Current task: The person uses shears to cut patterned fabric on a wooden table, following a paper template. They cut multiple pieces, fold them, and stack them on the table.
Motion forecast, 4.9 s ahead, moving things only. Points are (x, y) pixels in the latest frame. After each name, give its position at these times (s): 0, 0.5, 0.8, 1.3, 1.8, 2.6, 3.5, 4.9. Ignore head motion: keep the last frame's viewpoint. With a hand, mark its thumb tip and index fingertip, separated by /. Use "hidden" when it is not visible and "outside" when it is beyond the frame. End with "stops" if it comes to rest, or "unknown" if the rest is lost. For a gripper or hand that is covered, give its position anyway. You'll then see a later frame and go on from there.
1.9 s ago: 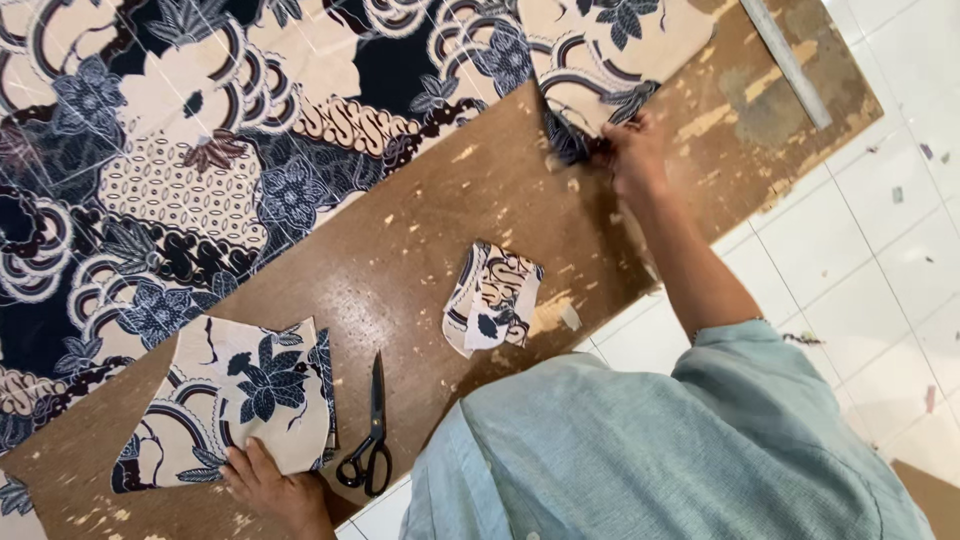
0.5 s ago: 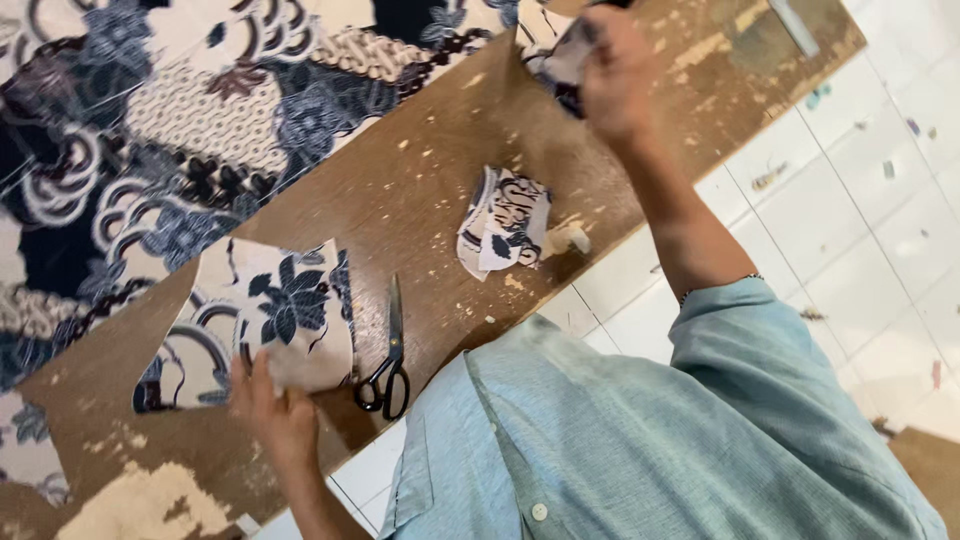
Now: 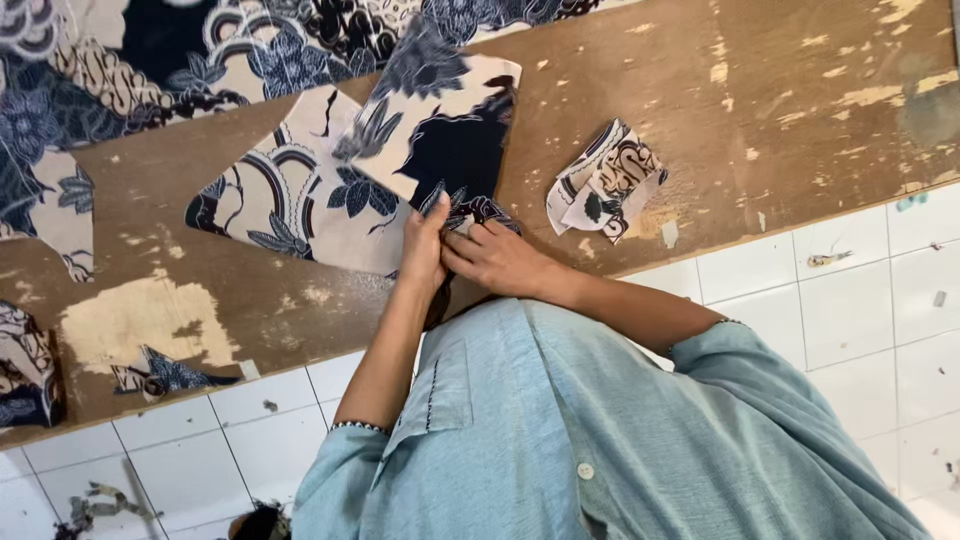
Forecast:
single cut batik fabric piece: (435, 127) (404, 161) (247, 153) (251, 244) (223, 254) (213, 270) (244, 277) (209, 327)
stack of cut batik fabric pieces: (293, 187) (293, 187) (293, 187) (293, 187) (293, 187) (236, 215) (191, 151) (122, 301)
left hand: (443, 194)/(450, 186) (399, 183)/(394, 167) (262, 183)/(240, 156) (268, 290)/(265, 275) (203, 280)/(170, 271) (246, 340)/(243, 304) (251, 337)/(254, 307) (257, 301)/(257, 287)
right hand: (469, 267)/(446, 250) (487, 255)/(481, 233) (493, 254)/(493, 232) (485, 262)/(480, 243) (476, 261)/(472, 241) (332, 288)/(317, 264) (305, 108)/(306, 116) (324, 329)/(312, 311)

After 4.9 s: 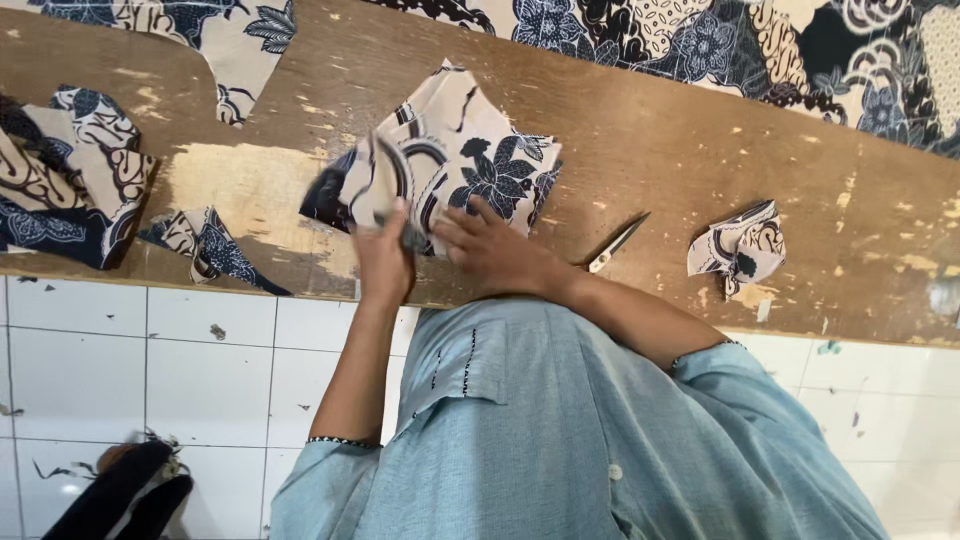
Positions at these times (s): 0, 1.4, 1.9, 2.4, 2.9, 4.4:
single cut batik fabric piece: (327, 202) (446, 114) (424, 181) (424, 181) (424, 181) hidden
stack of cut batik fabric pieces: (447, 162) (493, 112) (460, 170) (460, 170) (460, 170) hidden
left hand: (400, 206)/(395, 190) (502, 175)/(487, 128) (472, 193)/(462, 164) (398, 344)/(390, 328) (379, 424)/(371, 417) outside/(12, 532)
right hand: (460, 270)/(453, 247) (507, 193)/(507, 150) (500, 178)/(504, 131) (503, 172)/(509, 125) (536, 154)/(569, 116) outside

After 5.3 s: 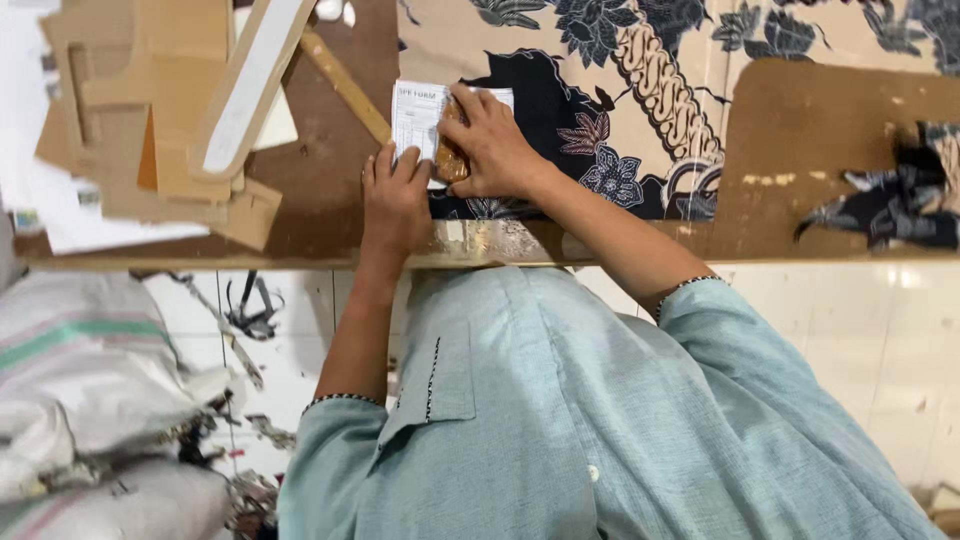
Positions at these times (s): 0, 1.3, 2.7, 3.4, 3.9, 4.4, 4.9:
brown block weight: (453, 143) (572, 217) (560, 223) (486, 176) (511, 176) (555, 199) (630, 99)
stack of white paper forms: (430, 123) (430, 123) (430, 123) (430, 123) (477, 156) (533, 163) (670, 142)
left hand: (423, 186)/(427, 166) (432, 194)/(436, 166) (429, 200)/(428, 173) (423, 200)/(426, 182) (434, 178)/(431, 142) (479, 147)/(478, 127) (666, 152)/(678, 136)
right hand: (455, 192)/(441, 128) (527, 237)/(588, 208) (523, 243)/(573, 217) (455, 220)/(479, 169) (460, 229)/(478, 167) (490, 237)/(515, 172) (631, 222)/(669, 209)

